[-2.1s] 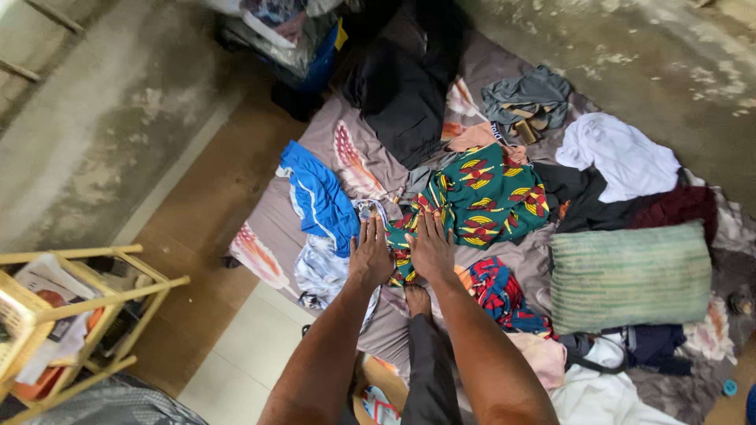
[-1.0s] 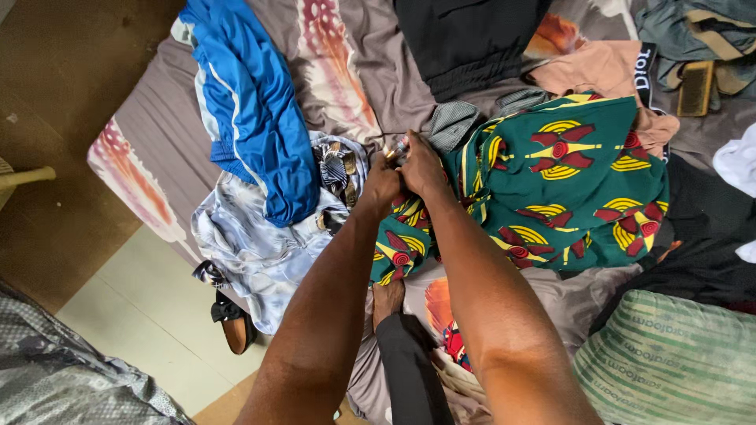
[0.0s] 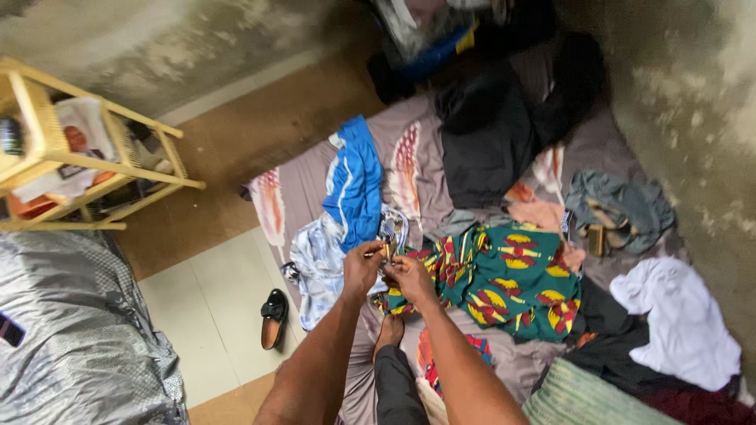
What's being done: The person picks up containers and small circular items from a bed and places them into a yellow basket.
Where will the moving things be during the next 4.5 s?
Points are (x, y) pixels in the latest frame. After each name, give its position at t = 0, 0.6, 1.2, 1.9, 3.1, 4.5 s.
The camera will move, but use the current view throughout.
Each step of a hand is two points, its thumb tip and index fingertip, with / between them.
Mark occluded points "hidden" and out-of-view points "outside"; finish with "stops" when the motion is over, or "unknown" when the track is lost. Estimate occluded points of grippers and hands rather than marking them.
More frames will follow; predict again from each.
small clear bottle with gold cap: (387, 256) (309, 296) (145, 404) outside outside outside
left hand: (383, 250)/(382, 242) (302, 300)/(297, 285) (131, 414)/(124, 393) outside outside outside
right hand: (388, 268)/(388, 261) (317, 310)/(317, 296) (159, 416)/(162, 399) outside outside outside

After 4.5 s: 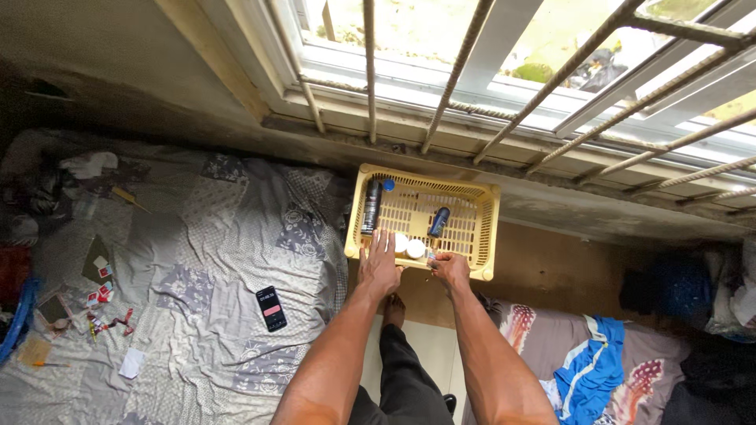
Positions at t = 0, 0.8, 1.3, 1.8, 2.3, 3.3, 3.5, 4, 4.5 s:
left hand: (399, 270)/(390, 232) (412, 250)/(403, 218) (413, 248)/(407, 214) (423, 246)/(415, 209) (426, 250)/(427, 209) (465, 366)/(493, 327) (480, 409)/(511, 373) outside outside
right hand: (427, 259)/(432, 259) (432, 251)/(437, 254) (436, 253)/(438, 250) (436, 240)/(454, 219) (446, 247)/(476, 232) (496, 377)/(538, 382) outside outside outside

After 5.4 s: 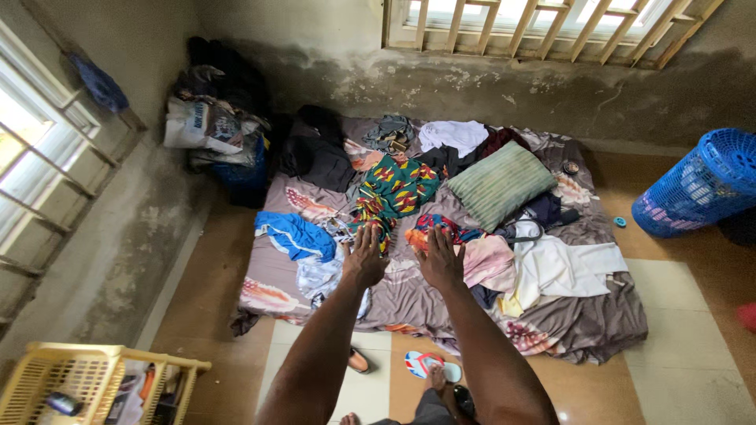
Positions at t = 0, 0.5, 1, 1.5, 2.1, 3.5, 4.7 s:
left hand: (389, 261)/(373, 224) (414, 235)/(396, 202) (412, 215)/(395, 186) (394, 183)/(377, 158) (381, 140)/(365, 117) (366, 121)/(356, 107) (373, 151)/(363, 141)
right hand: (416, 251)/(432, 229) (432, 220)/(446, 201) (428, 201)/(439, 185) (409, 172)/(421, 156) (387, 127)/(398, 113) (371, 112)/(378, 103) (387, 150)/(387, 144)

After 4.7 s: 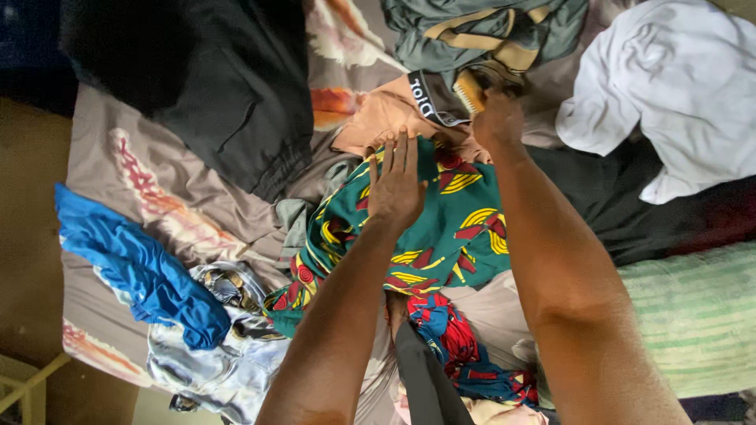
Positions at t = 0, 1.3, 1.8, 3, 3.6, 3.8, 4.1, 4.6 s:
rectangular wooden brush: (470, 92) (350, 357) outside outside outside outside outside outside
left hand: (426, 186)/(410, 135) (314, 370)/(328, 350) outside outside outside outside outside outside
right hand: (476, 111)/(487, 87) (376, 356)/(370, 331) outside outside outside outside outside outside

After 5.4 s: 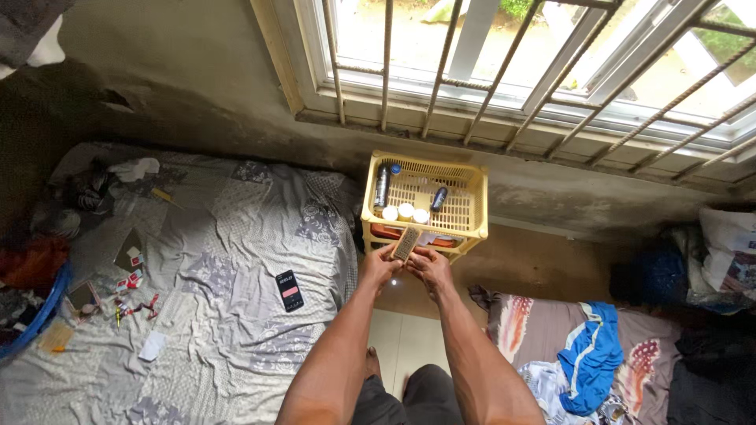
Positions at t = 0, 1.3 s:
rectangular wooden brush: (406, 243) (412, 182)
left hand: (401, 264)/(399, 243) (411, 194)/(406, 190)
right hand: (414, 254)/(414, 249) (432, 193)/(434, 194)

